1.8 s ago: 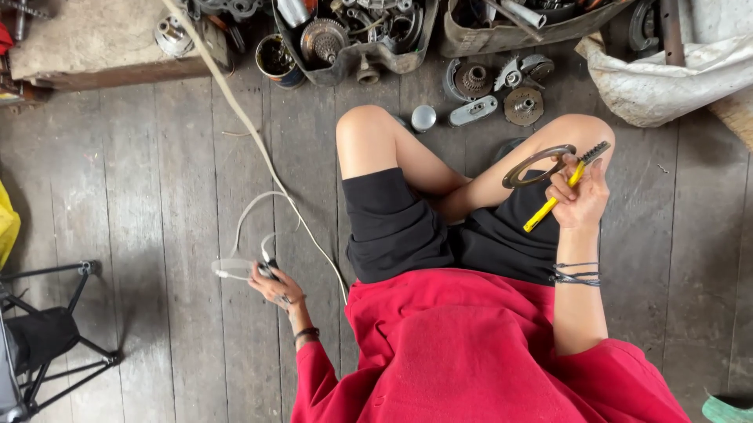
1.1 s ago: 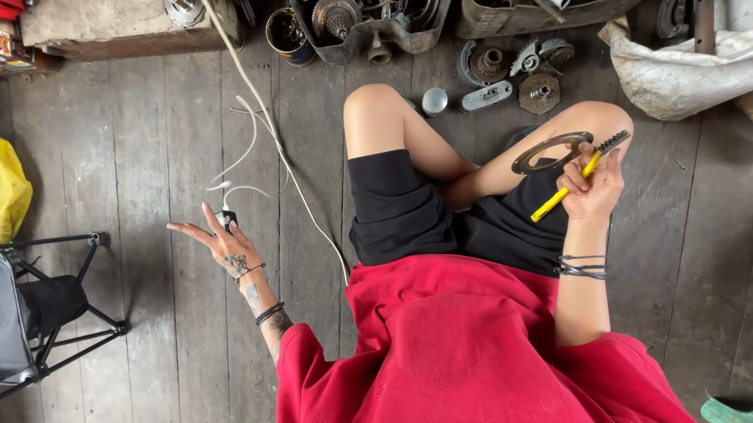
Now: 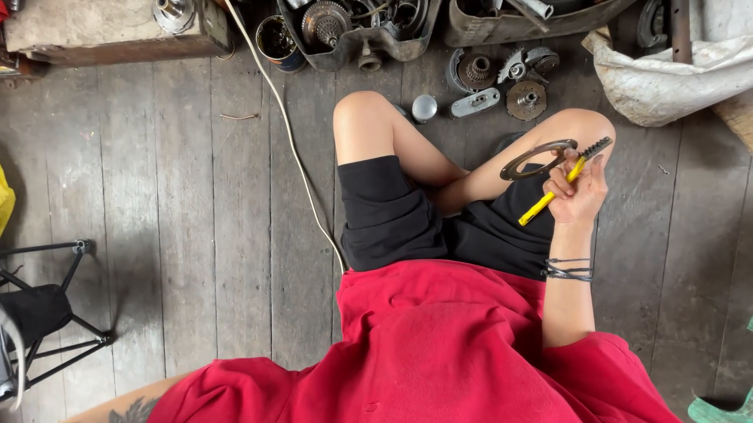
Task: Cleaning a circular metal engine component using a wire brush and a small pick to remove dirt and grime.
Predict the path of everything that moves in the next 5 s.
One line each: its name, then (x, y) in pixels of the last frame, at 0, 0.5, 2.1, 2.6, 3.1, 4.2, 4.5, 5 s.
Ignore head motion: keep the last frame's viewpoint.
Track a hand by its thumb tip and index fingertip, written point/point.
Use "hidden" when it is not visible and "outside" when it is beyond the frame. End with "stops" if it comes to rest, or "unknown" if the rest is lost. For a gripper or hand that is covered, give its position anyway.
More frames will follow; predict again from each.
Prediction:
black charger plug with white cable: hidden hidden (313, 295) (297, 290) stops
smooth steel ring: (538, 159) (543, 162) (555, 149) (527, 151) (450, 177) (453, 203) (443, 198) (453, 197)
yellow-handled wire brush: (566, 181) (570, 184) (586, 178) (559, 192) (514, 219) (485, 208) (466, 222) (479, 205)
right hand: (608, 157)/(571, 150) (611, 161)/(575, 154) (621, 151)/(585, 144) (611, 166)/(557, 142) (553, 197)/(489, 177) (489, 207)/(471, 227) (473, 216)/(461, 239) (482, 207)/(467, 229)

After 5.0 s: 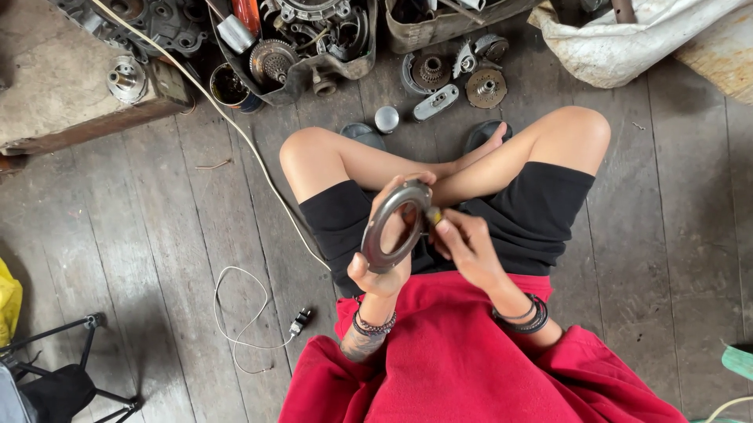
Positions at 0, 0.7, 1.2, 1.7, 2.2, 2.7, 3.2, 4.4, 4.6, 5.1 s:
smooth steel ring: (397, 226) (405, 143) (409, 145) (414, 146) (418, 140) (417, 142) (421, 128) (428, 135) stops
yellow-handled wire brush: (438, 219) (487, 126) (468, 133) (471, 132) (468, 133) (460, 144) (461, 139) (468, 183) (463, 189) (475, 162)
perforated metal disc with hub: (486, 87) (486, 87) (486, 87) (495, 79) (486, 94) (472, 98) (447, 81) (431, 151) (431, 156) (399, 136)
left hand: (354, 265)/(404, 172) (381, 133)/(399, 130) (394, 134)/(388, 136) (398, 139)/(389, 146) (408, 144)/(402, 138) (407, 143)/(397, 153) (417, 111)/(418, 116) (440, 164)/(418, 129) (447, 175)/(424, 130) (384, 136)/(387, 124)
right hand: (441, 220)/(432, 244) (489, 101)/(479, 104) (487, 113)/(491, 123) (493, 107)/(500, 105) (485, 108)/(489, 109) (476, 115)/(479, 116) (451, 98)/(453, 100) (440, 142)/(442, 140) (441, 148)/(437, 143) (479, 110)/(472, 124)

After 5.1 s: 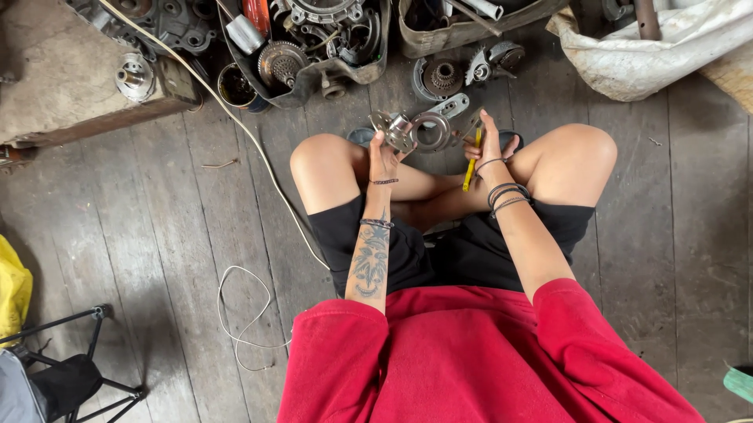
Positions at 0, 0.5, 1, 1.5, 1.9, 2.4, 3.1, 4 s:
yellow-handled wire brush: (474, 156) (462, 157) (454, 120) (457, 117) (481, 102) (484, 234) (466, 244) (467, 274)
perforated metal disc with hub: (394, 130) (386, 133) (389, 136) (390, 137) (394, 137) (429, 208) (422, 210) (432, 220)
small brownish splined ring: (472, 126) (455, 130) (445, 119) (450, 119) (454, 126) stops
left hand: (382, 126)/(386, 113) (354, 130)/(393, 112) (361, 134)/(397, 116) (362, 137)/(397, 117) (365, 154)/(401, 103) (395, 270)/(431, 140) (398, 288)/(420, 146) (431, 295)/(419, 162)
right hand: (481, 103)/(473, 116) (458, 110)/(478, 126) (434, 125)/(468, 104) (437, 124)/(472, 102) (485, 91)/(489, 76) (458, 231)/(458, 228) (454, 244)/(452, 245) (451, 268)/(439, 260)

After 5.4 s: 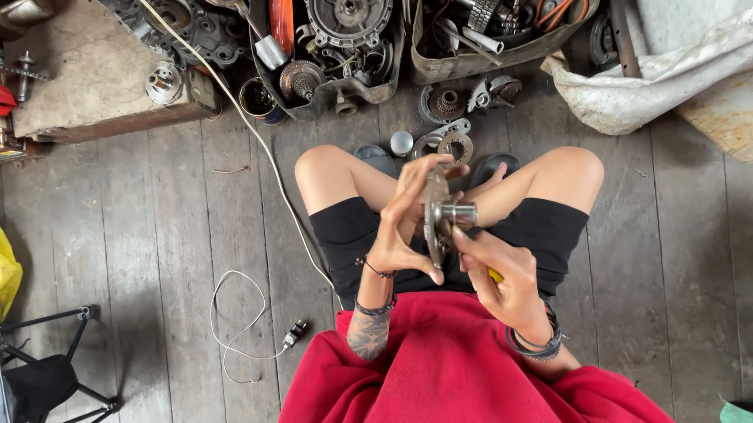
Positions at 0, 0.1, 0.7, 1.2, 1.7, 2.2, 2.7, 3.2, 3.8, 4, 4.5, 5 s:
yellow-handled wire brush: (480, 262) (484, 263) (467, 267) (478, 253) (463, 265) (478, 245) (461, 266) (478, 247) (469, 262) (473, 253) (466, 262) (470, 259)
perforated metal disc with hub: (438, 215) (446, 219) (430, 215) (448, 223) (427, 218) (446, 219) (423, 215) (444, 222) (430, 219) (438, 221) (423, 215) (425, 212)
left hand: (447, 289)/(429, 162) (450, 294)/(438, 167) (437, 284)/(416, 160) (454, 292)/(441, 172) (443, 294)/(423, 167) (457, 288)/(439, 170) (442, 288)/(416, 164) (457, 295)/(433, 170) (449, 294)/(421, 163) (453, 299)/(432, 166) (446, 293)/(416, 160) (447, 286)/(412, 151)
right hand: (465, 252)/(450, 236) (467, 250)/(453, 232) (477, 288)/(474, 249) (479, 264)/(470, 238) (476, 275)/(463, 254) (484, 263)/(473, 242) (475, 274)/(458, 260) (488, 263)/(471, 246) (480, 269)/(464, 253) (483, 263)/(466, 245) stops

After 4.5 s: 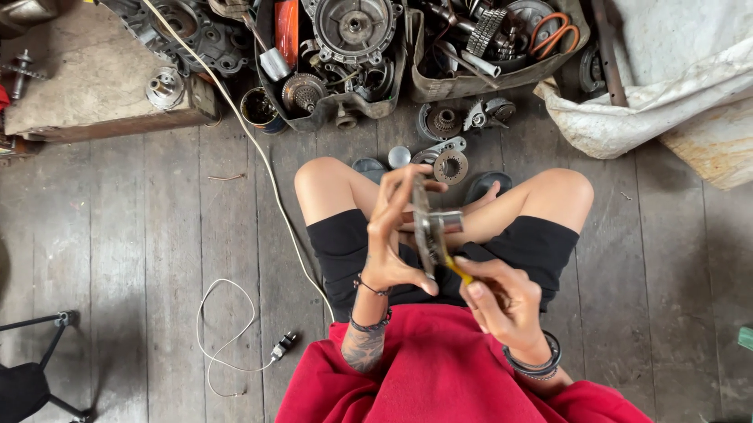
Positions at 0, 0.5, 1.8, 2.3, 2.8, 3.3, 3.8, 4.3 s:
yellow-handled wire brush: (462, 274) (466, 271) (464, 279) (469, 277) (463, 259) (480, 245) (474, 257) (477, 252)
perforated metal disc with hub: (426, 226) (428, 223) (414, 222) (411, 222) (405, 224) (416, 236) stops
left hand: (445, 302)/(422, 172) (447, 295)/(418, 164) (428, 298)/(400, 163) (418, 297)/(396, 162) (401, 304)/(401, 161) (429, 324)/(415, 175) (436, 305)/(410, 184) (439, 308)/(421, 187)
right hand: (474, 278)/(459, 261) (474, 277)/(458, 260) (471, 277)/(456, 272) (472, 279)/(454, 270) (461, 258)/(456, 256) (464, 259)/(470, 253) (464, 267)/(468, 260) (463, 258)/(468, 248)

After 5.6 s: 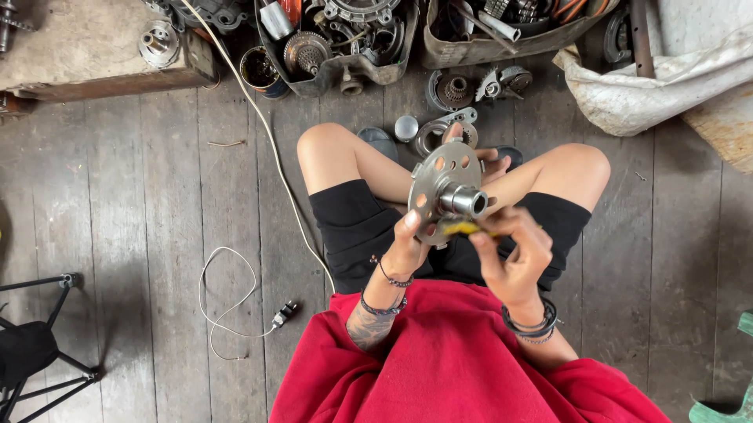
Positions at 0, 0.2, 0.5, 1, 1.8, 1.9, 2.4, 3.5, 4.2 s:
yellow-handled wire brush: (476, 228) (469, 237) (472, 247) (466, 263) (496, 225) (500, 232) (477, 233) (478, 242) (508, 203)
perforated metal disc with hub: (446, 193) (426, 186) (430, 205) (430, 202) (411, 208) (406, 212) (430, 235) (421, 231) (438, 238)
left hand: (415, 207)/(448, 187) (397, 216)/(424, 180) (417, 290)/(430, 132) (443, 281)/(435, 140) (365, 233)/(419, 147) (360, 242)/(407, 156) (384, 295)/(467, 191) (371, 269)/(442, 189) (402, 295)/(479, 186)
right hand: (472, 232)/(475, 225) (461, 235)/(468, 234) (467, 244)/(471, 243) (453, 257)/(457, 258) (476, 227)/(484, 224) (496, 229)/(500, 219) (481, 237)/(479, 223) (468, 236)/(464, 229) (484, 211)/(480, 210)

